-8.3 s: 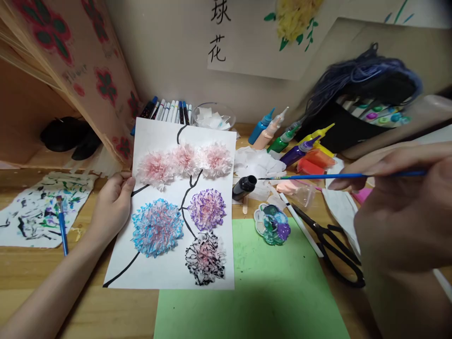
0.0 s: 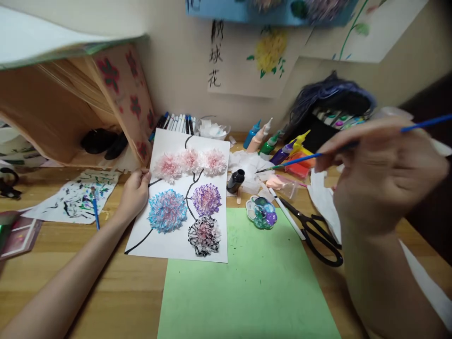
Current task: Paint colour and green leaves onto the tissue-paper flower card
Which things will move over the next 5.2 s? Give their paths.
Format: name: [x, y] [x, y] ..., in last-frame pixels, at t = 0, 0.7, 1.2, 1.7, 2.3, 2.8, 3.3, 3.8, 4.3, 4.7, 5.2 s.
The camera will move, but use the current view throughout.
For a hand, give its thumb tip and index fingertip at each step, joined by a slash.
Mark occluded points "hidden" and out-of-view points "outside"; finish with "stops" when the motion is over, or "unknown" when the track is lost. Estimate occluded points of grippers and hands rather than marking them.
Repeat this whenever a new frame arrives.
thin blue paintbrush: [353, 144] [273, 147] [283, 146] [280, 146] [276, 149] [274, 227] [262, 227] [259, 229] stops
right hand: [381, 123]/[325, 149] [279, 136]/[262, 153] [297, 127]/[273, 147] [296, 124]/[276, 144] [303, 116]/[279, 141] [287, 226]/[274, 228] [272, 225]/[263, 226] [266, 226]/[259, 228] [266, 223]/[258, 224] [271, 220]/[262, 222] [266, 222]/[259, 224]

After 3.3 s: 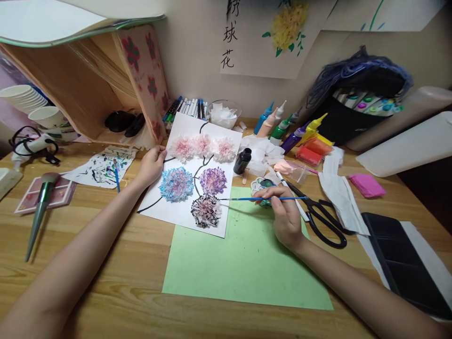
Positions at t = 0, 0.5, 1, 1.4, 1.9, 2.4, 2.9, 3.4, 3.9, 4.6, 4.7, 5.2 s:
thin blue paintbrush: [263, 199] [260, 200] [258, 197] [260, 196] [260, 198] [258, 196] [259, 196] [261, 194] [259, 194] [257, 199] [260, 196] [301, 121]
right hand: [273, 197]/[264, 198] [267, 198]/[260, 200] [267, 195]/[259, 197] [272, 193]/[264, 194] [268, 194]/[260, 197] [268, 191]/[259, 194] [268, 192]/[260, 195] [273, 190]/[266, 193] [273, 188]/[265, 192] [267, 193]/[259, 198] [272, 191]/[265, 196] [317, 106]/[296, 124]

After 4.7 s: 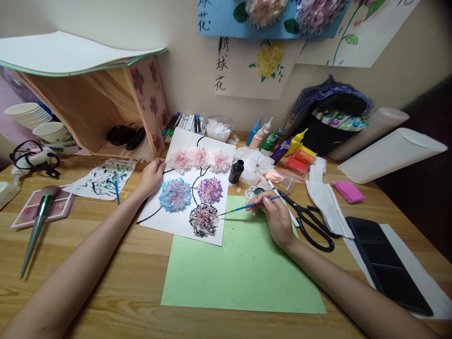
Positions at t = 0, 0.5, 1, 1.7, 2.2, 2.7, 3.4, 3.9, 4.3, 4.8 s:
thin blue paintbrush: [254, 204] [282, 140] [283, 143] [286, 146] [254, 210] [252, 207] stops
right hand: [264, 199]/[257, 204] [293, 129]/[279, 142] [294, 132]/[279, 143] [300, 132]/[285, 143] [264, 206]/[259, 209] [259, 203]/[254, 205] [259, 202]/[255, 204] [259, 202]/[255, 204] [261, 201]/[258, 204] [259, 202]/[254, 204]

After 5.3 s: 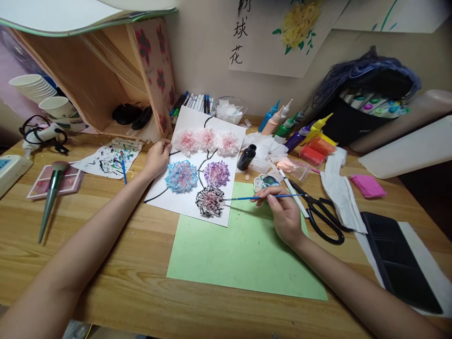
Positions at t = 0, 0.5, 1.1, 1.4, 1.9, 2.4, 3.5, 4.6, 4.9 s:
thin blue paintbrush: [260, 198] [268, 206] [267, 198] [266, 196] [337, 107] [287, 126] [265, 196] [259, 197] [259, 197]
right hand: [268, 196]/[261, 197] [272, 205]/[263, 207] [279, 192]/[270, 197] [275, 193]/[266, 197] [365, 90]/[329, 110] [298, 118]/[280, 134] [279, 192]/[272, 197] [273, 193]/[267, 197] [274, 192]/[268, 196]

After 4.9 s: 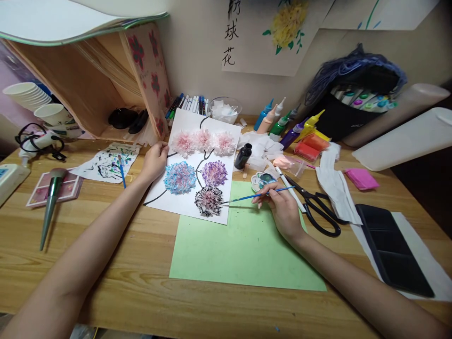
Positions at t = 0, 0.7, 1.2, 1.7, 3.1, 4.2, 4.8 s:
thin blue paintbrush: [257, 195] [262, 197] [261, 201] [267, 203] [298, 120] [264, 195] [268, 199]
right hand: [271, 189]/[265, 193] [274, 192]/[268, 197] [273, 196]/[265, 201] [276, 200]/[267, 204] [321, 103]/[291, 125] [280, 191]/[266, 198] [279, 200]/[264, 204]

